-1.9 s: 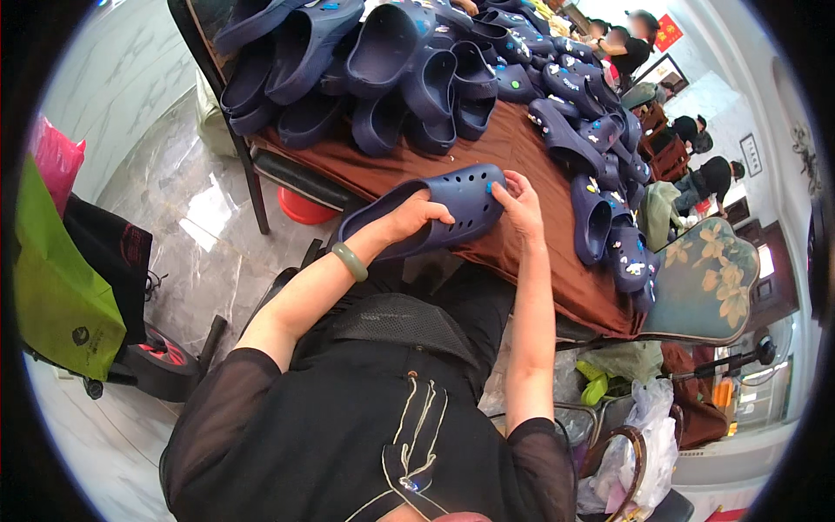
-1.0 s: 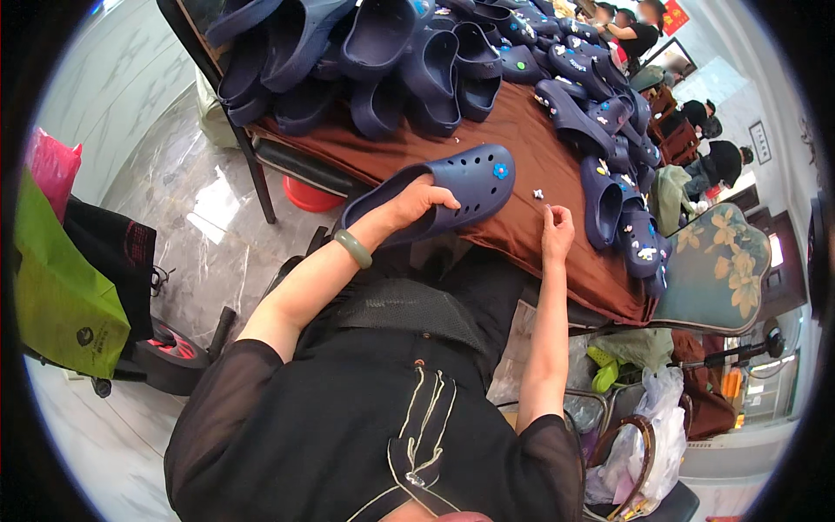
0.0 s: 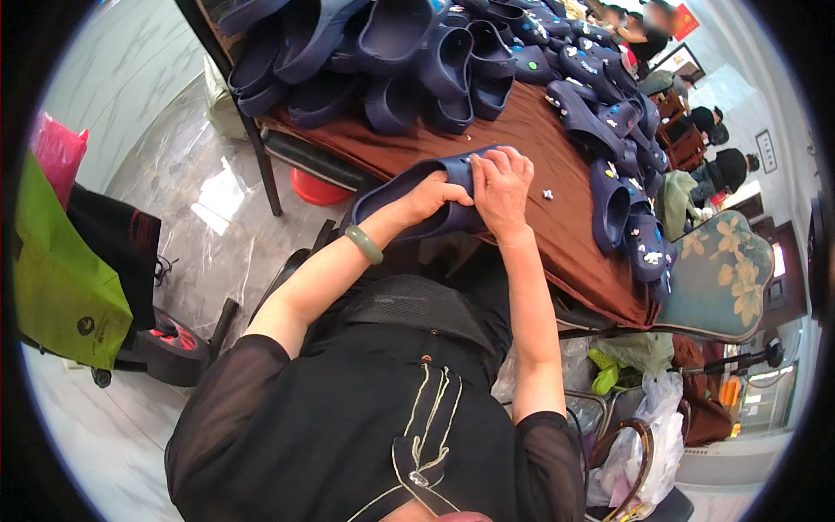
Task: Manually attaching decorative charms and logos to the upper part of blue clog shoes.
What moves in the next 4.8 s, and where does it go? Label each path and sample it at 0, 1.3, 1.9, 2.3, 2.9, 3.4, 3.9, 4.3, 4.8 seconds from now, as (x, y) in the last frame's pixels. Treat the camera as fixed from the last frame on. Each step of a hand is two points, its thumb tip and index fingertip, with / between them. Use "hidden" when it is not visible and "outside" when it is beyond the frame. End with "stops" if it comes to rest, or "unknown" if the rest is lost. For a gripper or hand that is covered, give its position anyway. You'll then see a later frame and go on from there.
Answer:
navy blue clog: (433, 198) (446, 180) (446, 181) (450, 179) (544, 185) (585, 202) stops
navy blue clog: (394, 29) (394, 29) (394, 29) (394, 29) (394, 29) (397, 20) (405, 14) (511, 93) (494, 188)
blue flower charm: hidden (505, 147) (504, 147) (509, 149) (564, 128) (590, 163) stops
small white and blue charm: (470, 158) (469, 141) (469, 140) (470, 142) (544, 138) (587, 167) stops
small white figure charm: (548, 194) (490, 191) (479, 185) (488, 190) hidden hidden hidden hidden hidden
large white rocket charm: hidden hidden hidden hidden outside outside outside (598, 44) (551, 164)
small white oval charm: hidden hidden hidden hidden hidden hidden hidden (578, 92) (541, 194)
blue flower charm: hidden hidden hidden hidden (435, 2) (427, 2) outside (560, 93) (532, 194)
small white and blue charm: hidden hidden hidden hidden hidden hidden hidden (545, 37) (532, 153)
left hand: (466, 198)/(477, 186) (471, 173)/(473, 174) (468, 170)/(471, 177) (479, 174)/(486, 178) (460, 125)/(456, 138) (377, 41)/(379, 53) (378, 54)/(386, 56) (439, 148)/(459, 143) (451, 202)/(457, 205)
right hand: (476, 164)/(476, 158) (488, 200)/(494, 191) (475, 199)/(482, 184) (472, 215)/(491, 194) (552, 208)/(565, 193) (607, 243)/(606, 228) outside outside outside

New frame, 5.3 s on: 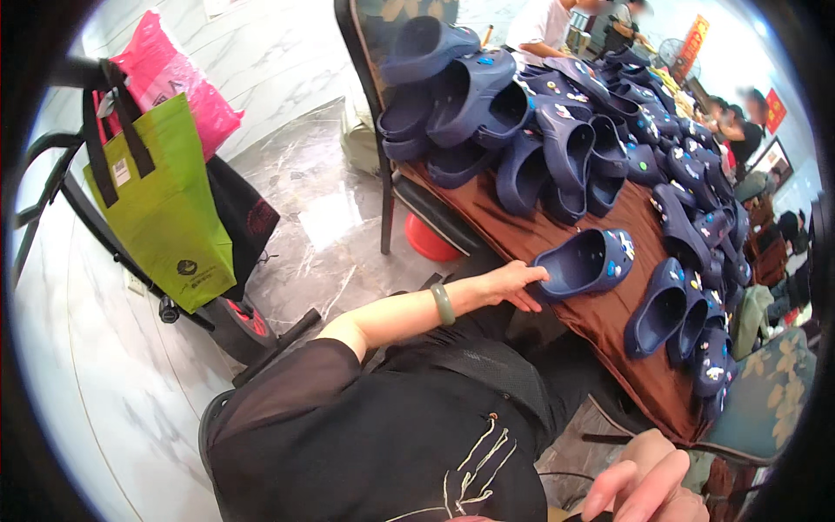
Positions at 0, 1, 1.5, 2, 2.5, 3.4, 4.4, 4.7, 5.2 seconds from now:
navy blue clog: (583, 264) (578, 266) (567, 273) stops
large white rocket charm: (628, 245) (625, 246) (621, 256) (610, 262) (611, 259) (612, 259) (614, 243) (632, 250) (631, 282)
small white oval charm: (618, 271) (617, 272) (600, 280) (590, 287) (588, 288) (591, 289) (592, 283) stops
blue flower charm: (611, 269) (608, 270) (595, 279) (583, 287) (578, 292) (581, 291) (582, 284) stops
small white and blue charm: (613, 235) (611, 235) (596, 242) (585, 247) (584, 246) (589, 247) stops
left hand: (549, 274)/(547, 282) (545, 279)/(541, 290) (515, 281)/(506, 280) (572, 276)/(565, 269) (581, 276)/(581, 275) (585, 276)/(592, 263) (586, 273)/(594, 259) (587, 267)/(591, 259) (591, 268)/(593, 262)

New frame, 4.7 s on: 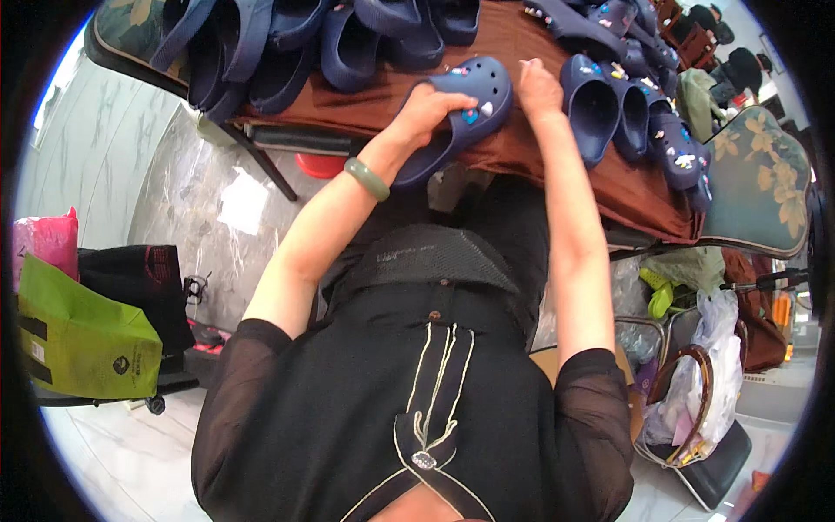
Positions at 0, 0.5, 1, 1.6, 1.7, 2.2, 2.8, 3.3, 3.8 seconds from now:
navy blue clog: (451, 117) (447, 117) (447, 113) (444, 107) (443, 106) (445, 106) (445, 105) (442, 106) (437, 106)
large white rocket charm: (524, 63) (540, 93) stops
small white oval charm: (487, 110) (489, 111) (482, 105) (479, 95) (478, 95) (477, 103) (488, 94) (499, 74) (514, 111)
blue flower charm: (470, 116) (471, 118) (467, 112) (469, 104) (468, 103) (466, 109) (469, 105) (468, 104) (461, 90)
small white and blue charm: (458, 72) (462, 72) (452, 69) (449, 63) (446, 63) (447, 66) (447, 62) stops
left hand: (473, 101)/(475, 91) (477, 99)/(478, 92) (469, 95)/(471, 88) (468, 89)/(469, 85) (467, 89)/(468, 85) (465, 89)/(467, 83) (467, 87)/(469, 84) (469, 80)/(467, 78) (453, 71)/(458, 75)
right hand: (520, 60)/(529, 68) (505, 99)/(499, 84) (477, 105)/(481, 78) (478, 89)/(483, 78) (477, 90)/(484, 81) (466, 88)/(498, 75) (496, 82)/(500, 83) (501, 81)/(500, 72) (457, 95)/(456, 73)

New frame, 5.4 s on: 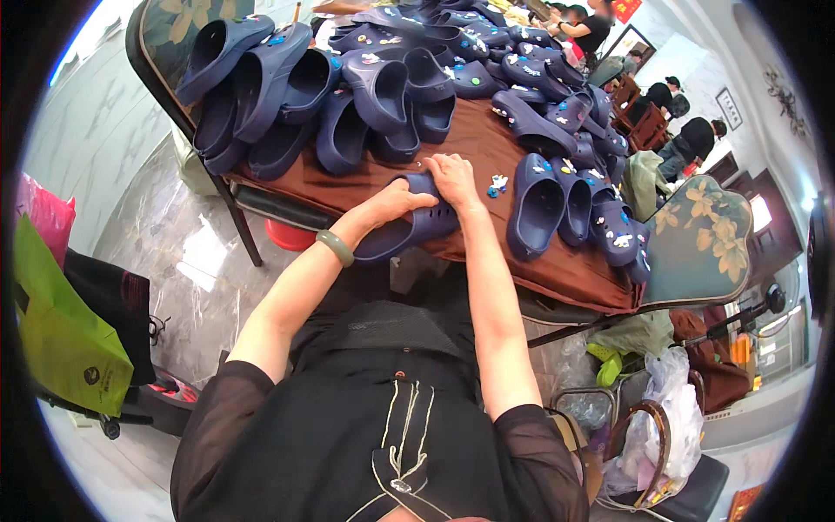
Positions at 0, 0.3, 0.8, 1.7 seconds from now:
navy blue clog: (407, 218) (415, 212) (399, 205) (389, 206)
large white rocket charm: (500, 181) (497, 181) (495, 181) (441, 175)
small white and blue charm: (424, 164) (479, 151) hidden hidden
left hand: (438, 199)/(440, 194) (438, 200)/(441, 198) (420, 192)/(424, 191) (419, 191)/(425, 183)
right hand: (425, 162)/(427, 167) (485, 151)/(480, 150) (495, 178)/(504, 178) (451, 173)/(451, 166)

